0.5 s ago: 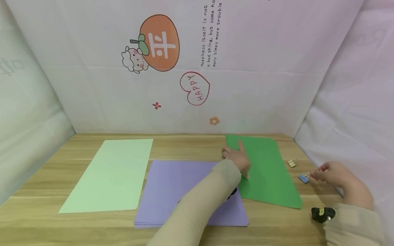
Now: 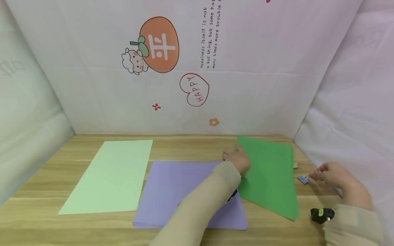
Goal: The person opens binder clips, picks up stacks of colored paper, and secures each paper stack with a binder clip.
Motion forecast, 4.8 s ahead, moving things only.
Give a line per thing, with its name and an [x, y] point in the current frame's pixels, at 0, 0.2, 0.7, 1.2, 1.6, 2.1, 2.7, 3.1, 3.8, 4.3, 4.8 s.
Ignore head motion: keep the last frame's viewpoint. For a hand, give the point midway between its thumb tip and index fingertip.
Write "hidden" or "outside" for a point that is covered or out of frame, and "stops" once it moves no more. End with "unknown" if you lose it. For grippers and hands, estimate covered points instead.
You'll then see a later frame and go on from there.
dark green paper stack: [266, 174] [267, 173] [267, 173] [265, 169] [262, 158] [263, 140] [254, 123] [251, 133] [233, 129] [213, 122] [198, 108]
pink binder clip: hidden hidden [312, 175] [313, 175] [312, 176] [312, 175] [314, 168] [308, 164] [291, 151] [274, 132] [258, 114]
left hand: [244, 160] [246, 169] [244, 168] [243, 159] [242, 149] [239, 132] [231, 122] [225, 127] [205, 130] [183, 128] [170, 122]

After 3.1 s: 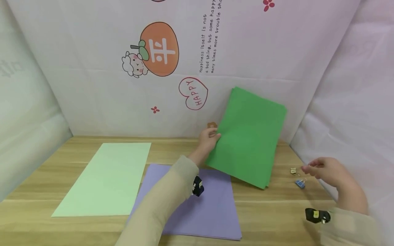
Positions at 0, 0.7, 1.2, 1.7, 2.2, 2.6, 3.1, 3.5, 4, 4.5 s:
dark green paper stack: [249, 137] [231, 133] [211, 125] [196, 112] [207, 119] [207, 118] [205, 116] [203, 115] [203, 118] [206, 120]
pink binder clip: [305, 169] [287, 155] [271, 136] [255, 119] [248, 116] [249, 116] [254, 119] [250, 122] [247, 125] [249, 125]
left hand: [223, 131] [203, 134] [181, 132] [168, 125] [177, 129] [176, 129] [173, 127] [170, 126] [172, 126] [174, 128]
right hand: [310, 167] [291, 154] [275, 135] [260, 116] [255, 112] [257, 113] [261, 117] [257, 120] stops

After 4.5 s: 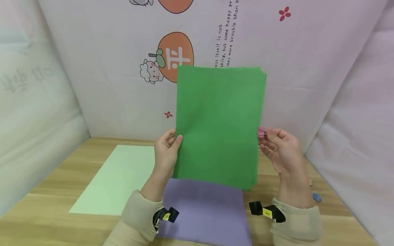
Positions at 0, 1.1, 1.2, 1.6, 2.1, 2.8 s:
dark green paper stack: [218, 127] [220, 125] [223, 125] [235, 126] [251, 129] [273, 140]
pink binder clip: [262, 134] [259, 132] [262, 131] [275, 132] [291, 134] [311, 143]
left hand: [187, 133] [189, 135] [193, 137] [203, 143] [219, 147] [239, 155]
right hand: [269, 131] [267, 130] [270, 129] [283, 129] [298, 130] [320, 136]

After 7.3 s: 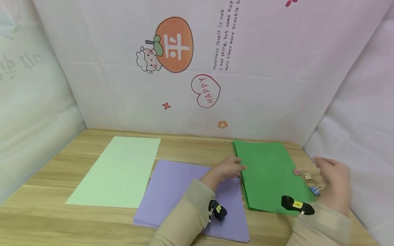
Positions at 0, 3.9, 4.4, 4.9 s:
blue binder clip: [315, 191] hidden hidden [313, 166]
left hand: [248, 164] [210, 210] [210, 210] [208, 198]

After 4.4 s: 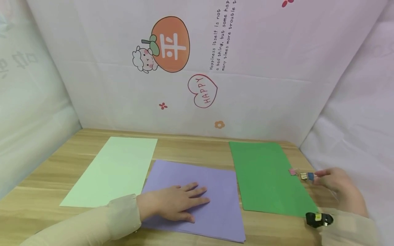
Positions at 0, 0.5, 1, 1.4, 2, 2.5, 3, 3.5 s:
blue binder clip: hidden [309, 166] [309, 156] [308, 153] [305, 154] stops
left hand: [206, 211] [205, 199] [200, 183] [192, 178] [190, 174] [187, 177] [184, 174] [179, 173]

